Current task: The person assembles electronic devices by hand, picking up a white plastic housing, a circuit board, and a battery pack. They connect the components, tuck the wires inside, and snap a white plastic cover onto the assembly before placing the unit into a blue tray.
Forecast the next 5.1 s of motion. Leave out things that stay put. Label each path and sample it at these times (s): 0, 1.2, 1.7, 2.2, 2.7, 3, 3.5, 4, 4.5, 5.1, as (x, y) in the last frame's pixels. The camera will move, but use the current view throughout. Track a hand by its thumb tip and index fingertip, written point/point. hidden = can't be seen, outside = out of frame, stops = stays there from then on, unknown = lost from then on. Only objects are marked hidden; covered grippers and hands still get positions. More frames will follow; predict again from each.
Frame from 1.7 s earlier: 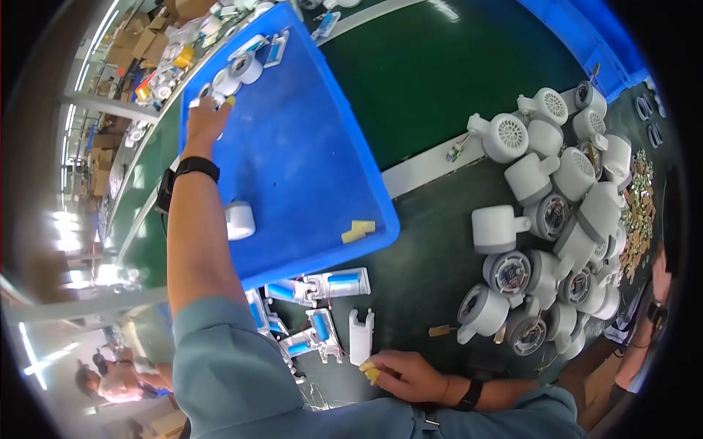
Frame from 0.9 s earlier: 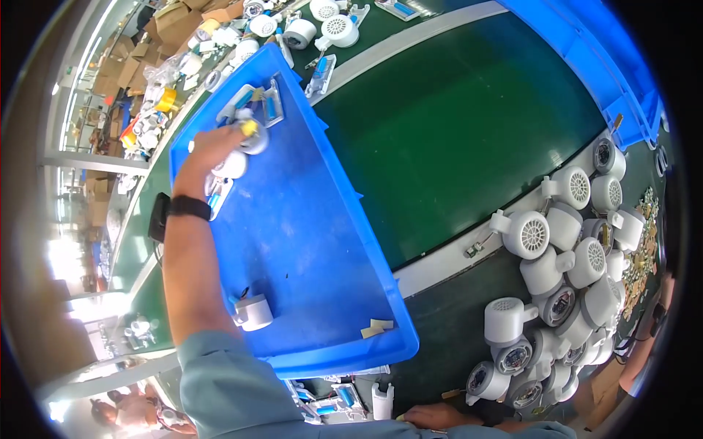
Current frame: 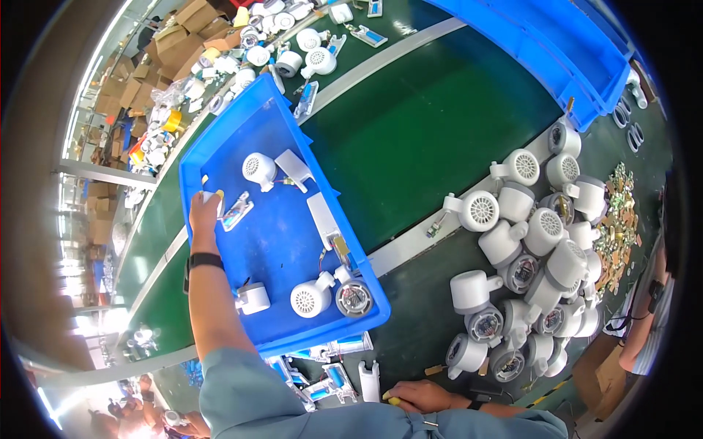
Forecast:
white fan head with grey rim: (210, 204) (408, 411) (421, 394) (421, 406) (417, 410) (417, 411) (414, 405) outside (224, 435) hidden
white handle shell with blue battery: (236, 211) outside (403, 438) (403, 438) (403, 438) (403, 438) outside outside hidden hidden
left hand: (217, 193)/(201, 190) (360, 413)/(367, 392) (397, 402)/(396, 387) (392, 400)/(388, 390) (395, 400)/(390, 392) (396, 401)/(391, 393) (391, 412)/(386, 399) outside (192, 419)/(192, 418) (260, 321)/(235, 302)
right hand: (394, 404)/(388, 397) (398, 402)/(401, 364) (417, 387)/(430, 355) (419, 394)/(434, 377) (417, 397)/(429, 382) (414, 398)/(423, 382) (410, 397)/(423, 370) (408, 429)/(391, 413) (408, 409)/(395, 399) (403, 407)/(396, 396)

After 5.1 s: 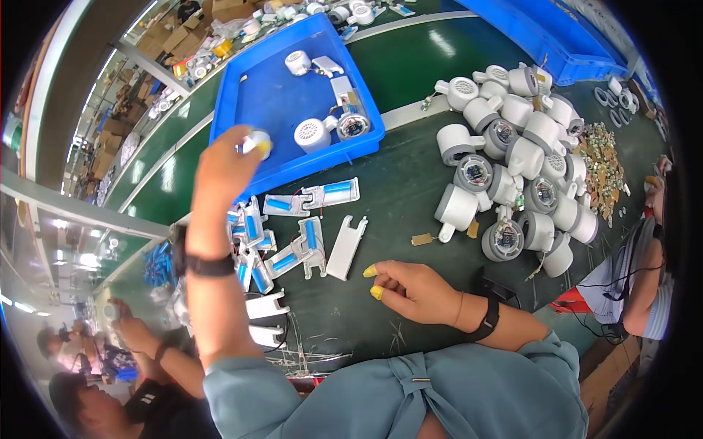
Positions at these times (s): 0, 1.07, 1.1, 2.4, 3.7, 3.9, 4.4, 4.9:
white fan head with grey rim: (312, 135) (309, 332) (311, 331) (342, 323) (333, 323) (299, 322) (154, 290) hidden
white handle shell with blue battery: (343, 89) (374, 260) (378, 258) (377, 261) (327, 284) (306, 276) hidden hidden
left hand: (255, 153)/(239, 137) (292, 347)/(302, 279) (301, 345)/(303, 285) (352, 302)/(356, 284) (276, 319)/(286, 286) (248, 318)/(254, 286) (133, 275)/(137, 277) (180, 208)/(171, 201)
right hand: (380, 295)/(373, 274) (380, 308)/(370, 252) (388, 302)/(374, 254) (408, 283)/(395, 245) (387, 289)/(372, 258) (386, 294)/(371, 261) (384, 294)/(373, 279) (379, 302)/(371, 289)

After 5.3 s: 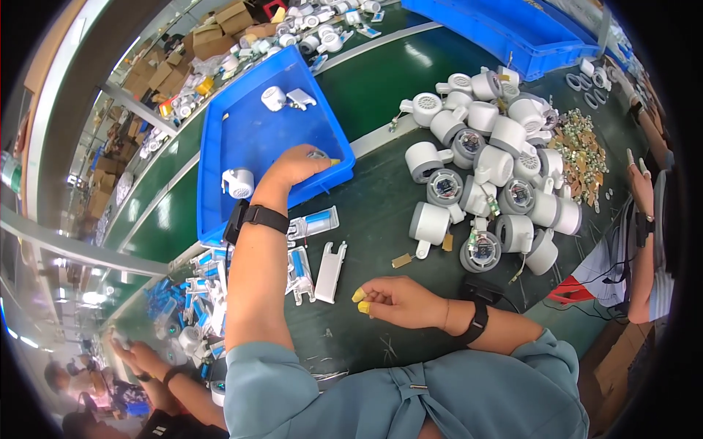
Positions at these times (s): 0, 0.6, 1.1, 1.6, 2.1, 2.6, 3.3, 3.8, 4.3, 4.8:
white fan head with grey rim: (317, 158) (241, 224) (390, 283) (389, 288) (389, 284) (389, 294) (368, 315) (262, 362) (166, 316) hidden
white handle shell with blue battery: (284, 201) (301, 248) (358, 353) (373, 356) (379, 351) (381, 354) (384, 359) (244, 371) hidden hidden
left hand: (331, 164)/(317, 152) (205, 205)/(231, 182) (356, 319)/(350, 297) (367, 331)/(370, 316) (369, 339)/(374, 318) (369, 341)/(373, 325) (367, 343)/(366, 332) (222, 357)/(223, 339) (145, 318)/(142, 315) (197, 154)/(188, 146)
right hand: (368, 308)/(362, 299) (369, 311)/(360, 266) (403, 289)/(392, 267) (412, 291)/(391, 270) (412, 291)/(388, 266) (425, 287)/(384, 272) (360, 340)/(368, 284) (364, 349)/(346, 333) (368, 332)/(358, 320) (367, 326)/(360, 317)

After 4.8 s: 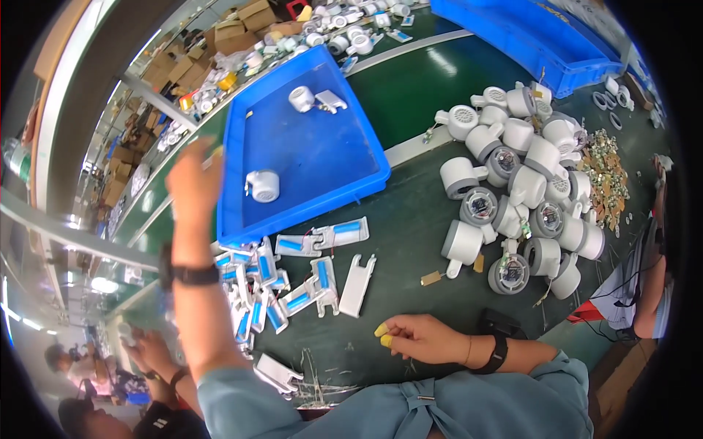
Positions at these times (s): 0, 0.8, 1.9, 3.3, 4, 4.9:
white fan head with grey rim: (301, 99) (288, 102) (412, 289) (411, 301) (407, 301) (389, 326)
white handle shell with blue battery: (331, 101) (314, 102) (369, 338) (369, 338) (369, 338) (350, 357)
left hand: (214, 157)/(204, 148) (280, 92)/(280, 103) (372, 340)/(367, 313) (356, 338)/(356, 318) (355, 339)/(351, 318) (337, 354)/(327, 325)
right hand: (386, 343)/(379, 334) (379, 340)/(372, 336) (417, 301)/(411, 263) (402, 336)/(417, 266) (401, 326)/(411, 266) (412, 302)/(375, 319)

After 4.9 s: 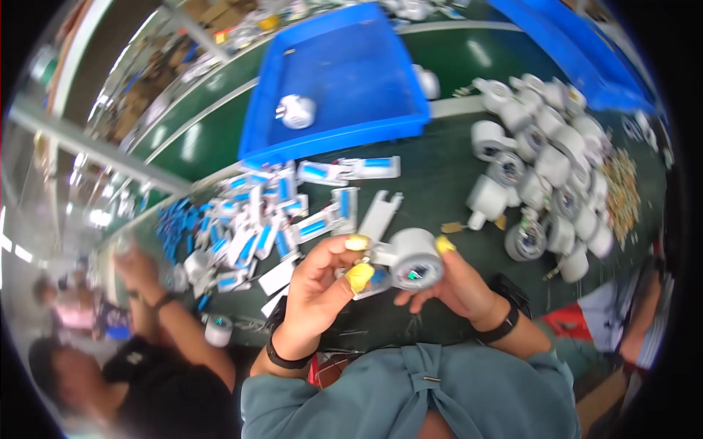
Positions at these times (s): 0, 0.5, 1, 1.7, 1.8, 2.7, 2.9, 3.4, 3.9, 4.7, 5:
white fan head with grey rim: (414, 259) (185, 232) hidden hidden hidden hidden hidden hidden hidden hidden hidden
white fan head with grey rim: (297, 111) (297, 111) (297, 111) (282, 92) (280, 88) (478, 254) (507, 248) hidden (647, 208) (643, 194) (643, 194)
white handle shell with blue battery: (275, 303) (275, 303) (275, 303) (275, 303) (275, 303) (275, 303) (275, 303) (275, 303) (275, 303) (275, 303) (288, 298)
left hand: (356, 279)/(353, 243) (161, 232)/(165, 230) (237, 153)/(220, 145) (279, 87)/(268, 83) (278, 86)/(266, 80) (423, 274)/(472, 187) (439, 282)/(475, 189) (390, 267)/(389, 204) (369, 287)/(369, 248) (275, 290)/(266, 262) (280, 316)/(271, 281)
right hand: (440, 240)/(396, 255) (427, 273)/(399, 269) (420, 267)/(400, 264) (400, 259)/(382, 268) (398, 259)/(382, 269) (506, 243)/(467, 209) (534, 238)/(501, 210) unknown

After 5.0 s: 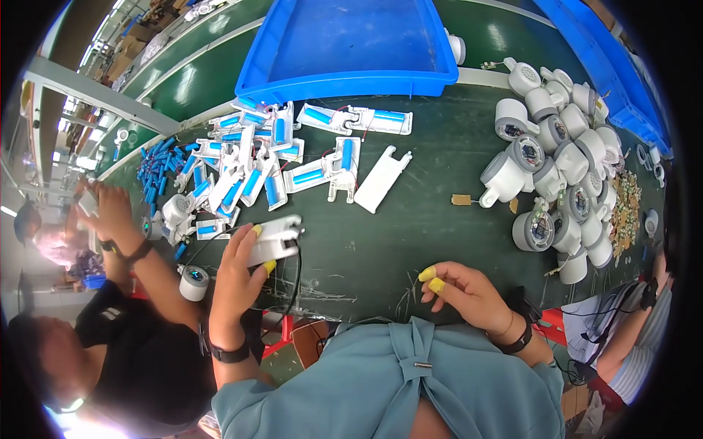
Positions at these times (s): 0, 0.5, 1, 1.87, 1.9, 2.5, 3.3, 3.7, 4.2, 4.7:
white fan head with grey rim: (503, 176) (503, 176) (503, 176) (459, 182) (458, 184) (458, 191) stops
white handle shell with blue battery: (276, 229) (345, 159) (384, 156) (381, 236) (380, 237) (393, 273) (413, 270) (410, 263) (406, 254) (402, 246)
white handle shell with blue battery: (272, 251) (307, 153) hidden hidden hidden hidden hidden hidden hidden hidden
left hand: (262, 271)/(255, 231) (265, 172)/(246, 152) (362, 189)/(370, 162) (393, 204)/(400, 192) (391, 204)/(400, 194) (395, 255)/(407, 244) (405, 255)/(415, 247) (411, 258)/(421, 248) (417, 262)/(425, 250) (276, 132)/(267, 117)
right hand: (435, 286)/(422, 280) (435, 282)/(422, 273) (510, 225)/(490, 215) (472, 214)/(453, 210) (472, 222)/(451, 212) (436, 255)/(423, 245) (433, 264)/(423, 266) (432, 266)/(435, 268) (439, 261)/(434, 256) (444, 255)/(439, 261)

